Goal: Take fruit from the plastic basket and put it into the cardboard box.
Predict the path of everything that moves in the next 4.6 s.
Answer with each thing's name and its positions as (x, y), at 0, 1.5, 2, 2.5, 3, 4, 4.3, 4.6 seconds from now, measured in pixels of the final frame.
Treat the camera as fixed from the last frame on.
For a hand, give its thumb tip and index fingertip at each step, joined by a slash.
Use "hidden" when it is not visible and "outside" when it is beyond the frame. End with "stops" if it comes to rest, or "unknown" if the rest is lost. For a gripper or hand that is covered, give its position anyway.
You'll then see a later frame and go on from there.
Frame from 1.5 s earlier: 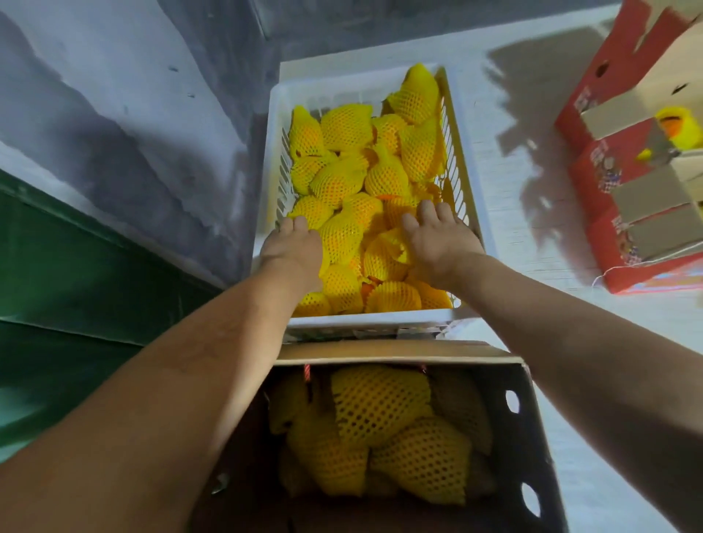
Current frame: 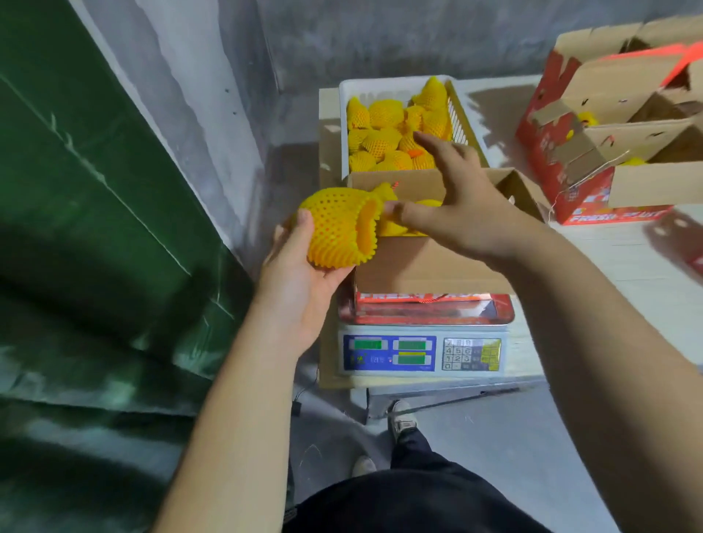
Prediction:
orange in yellow foam net: (341, 225) (393, 235) (420, 238) (504, 161) (495, 190) (477, 244) stops
left hand: (304, 210)/(313, 206) (343, 246)/(350, 235) (414, 253)/(396, 217) (390, 226)/(392, 194) (379, 231)/(388, 215) (407, 154)/(416, 141) (410, 141)/(414, 139) (394, 165)/(386, 153)
right hand: (378, 210)/(410, 136) (366, 230)/(363, 223) (417, 208)/(416, 208) (467, 185)/(521, 107) (401, 250)/(398, 208) (428, 161)/(419, 142) (437, 151)/(430, 137) (419, 161)/(413, 133)

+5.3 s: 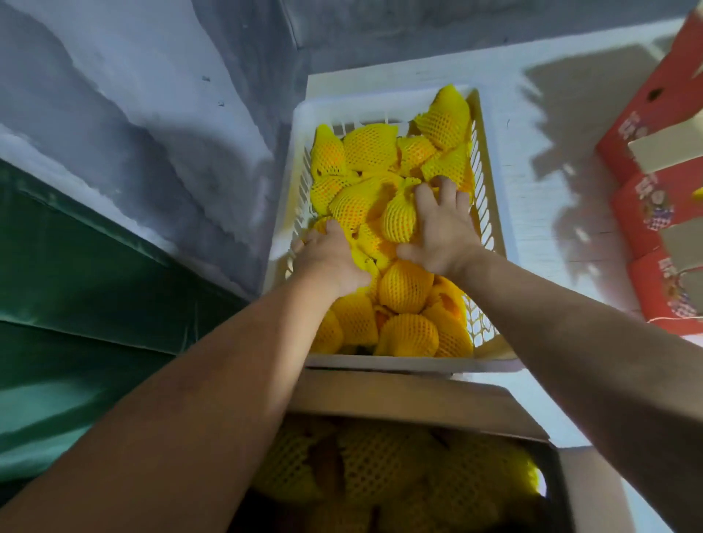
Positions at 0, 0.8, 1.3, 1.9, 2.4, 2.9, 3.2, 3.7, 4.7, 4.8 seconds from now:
orange in yellow foam net: (346, 255) (287, 503) (258, 502) (258, 502) (258, 502) (258, 502) (258, 502) hidden hidden hidden
orange in yellow foam net: (406, 214) outside outside outside outside hidden hidden hidden hidden hidden
left hand: (365, 278)/(333, 233) outside/(221, 512) unknown
right hand: (399, 253)/(417, 198) outside unknown

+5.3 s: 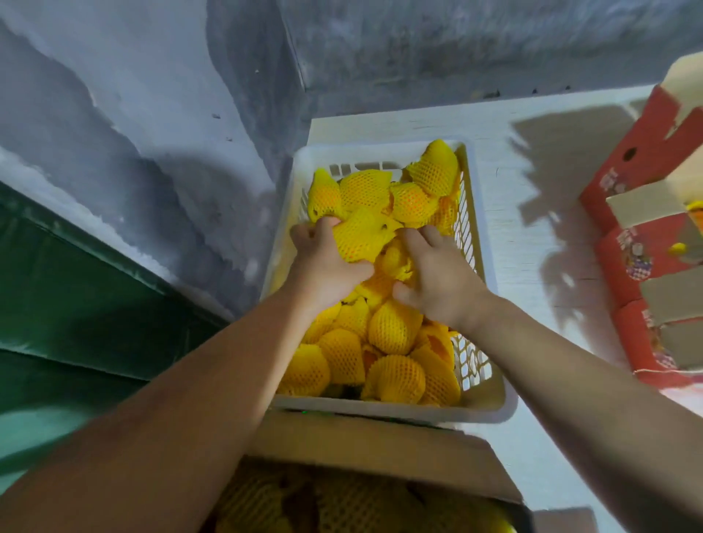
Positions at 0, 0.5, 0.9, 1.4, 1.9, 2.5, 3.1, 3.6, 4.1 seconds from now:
orange in yellow foam net: (404, 262) outside outside hidden hidden hidden hidden hidden hidden
orange in yellow foam net: (360, 235) (192, 448) outside outside hidden outside outside stops
left hand: (368, 268)/(339, 224) outside/(208, 415) outside unknown
right hand: (393, 292)/(398, 241) outside/(347, 523) outside outside unknown

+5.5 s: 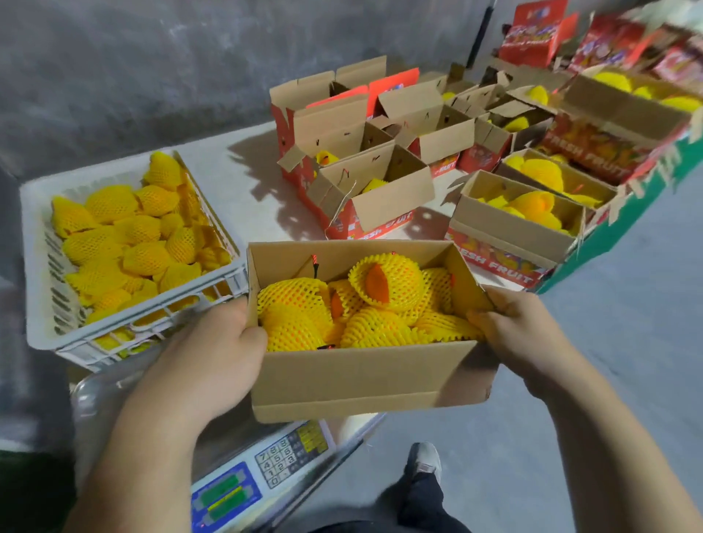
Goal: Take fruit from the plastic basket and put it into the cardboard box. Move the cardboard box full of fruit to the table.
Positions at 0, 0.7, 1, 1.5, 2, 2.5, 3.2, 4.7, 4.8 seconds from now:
cardboard fruit box: (371, 330) (445, 291) (417, 292) (426, 287) (441, 243) stops
cardboard fruit box: (505, 132) (505, 132) (505, 132) (505, 132) (505, 132) (510, 128) (488, 148) (518, 85) (502, 98)
left hand: (257, 325)/(254, 343) (435, 221)/(433, 201) (482, 256)/(435, 265) (478, 240)/(447, 242) (503, 165)/(509, 151) (488, 154)/(488, 147) (468, 161)/(459, 160) (500, 96)/(483, 96) unknown
right hand: (476, 310)/(462, 316) (532, 273)/(535, 262) (520, 239)/(530, 214) (528, 236)/(530, 219) (518, 150)/(516, 144) (496, 147)/(497, 149) (508, 130)/(518, 119) (553, 37)/(547, 41) (553, 36)/(546, 40)

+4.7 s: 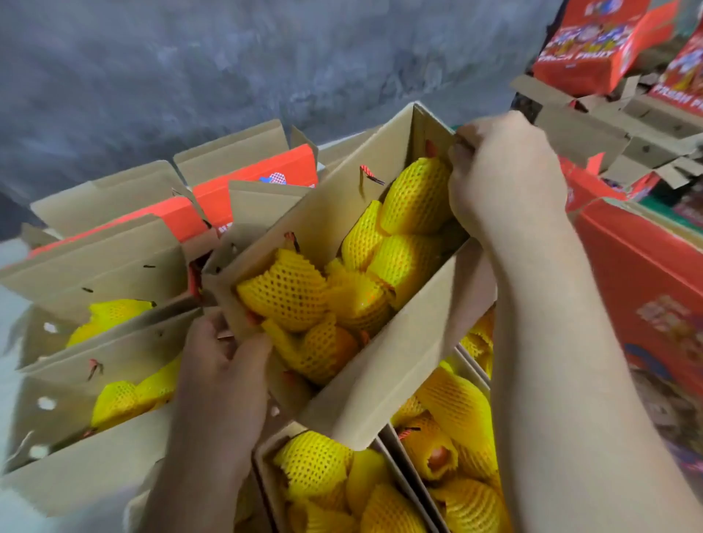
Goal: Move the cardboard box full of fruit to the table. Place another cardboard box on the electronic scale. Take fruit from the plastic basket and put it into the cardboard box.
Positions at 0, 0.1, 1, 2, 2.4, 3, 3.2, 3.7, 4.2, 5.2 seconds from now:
cardboard fruit box: (351, 280) (333, 292) outside outside outside outside stops
right hand: (465, 159)/(458, 160) (450, 164)/(444, 167) unknown

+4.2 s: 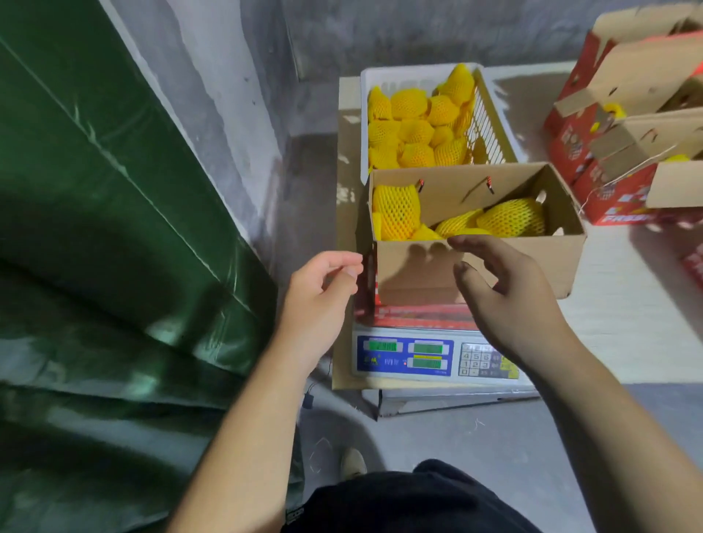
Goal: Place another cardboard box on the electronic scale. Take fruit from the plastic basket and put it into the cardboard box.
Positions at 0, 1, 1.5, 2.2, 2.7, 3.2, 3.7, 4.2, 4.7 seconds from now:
orange in yellow foam net: hidden (377, 167) (371, 180) (386, 159) (386, 131) (443, 187) (448, 205) stops
orange in yellow foam net: hidden (446, 146) (436, 163) (437, 160) (445, 70) (585, 101) (433, 220) (455, 311) (518, 254)
orange in yellow foam net: hidden hidden hidden hidden (463, 124) (567, 193) (473, 312) (321, 264) (314, 287)
left hand: (348, 267)/(362, 257) (398, 145)/(402, 139) (384, 157)/(385, 153) (412, 113)/(398, 131) (378, 87)/(401, 102) (434, 105)/(414, 132) (441, 199)/(420, 195) (294, 239)/(343, 248) (303, 261)/(320, 264)
right hand: (461, 262)/(447, 237) (429, 164)/(424, 131) (416, 181)/(419, 154) (417, 175)/(421, 149) (443, 86)/(442, 80) (580, 128)/(552, 129) (453, 232)/(418, 242) (495, 229)/(416, 258) (571, 210)/(511, 206)

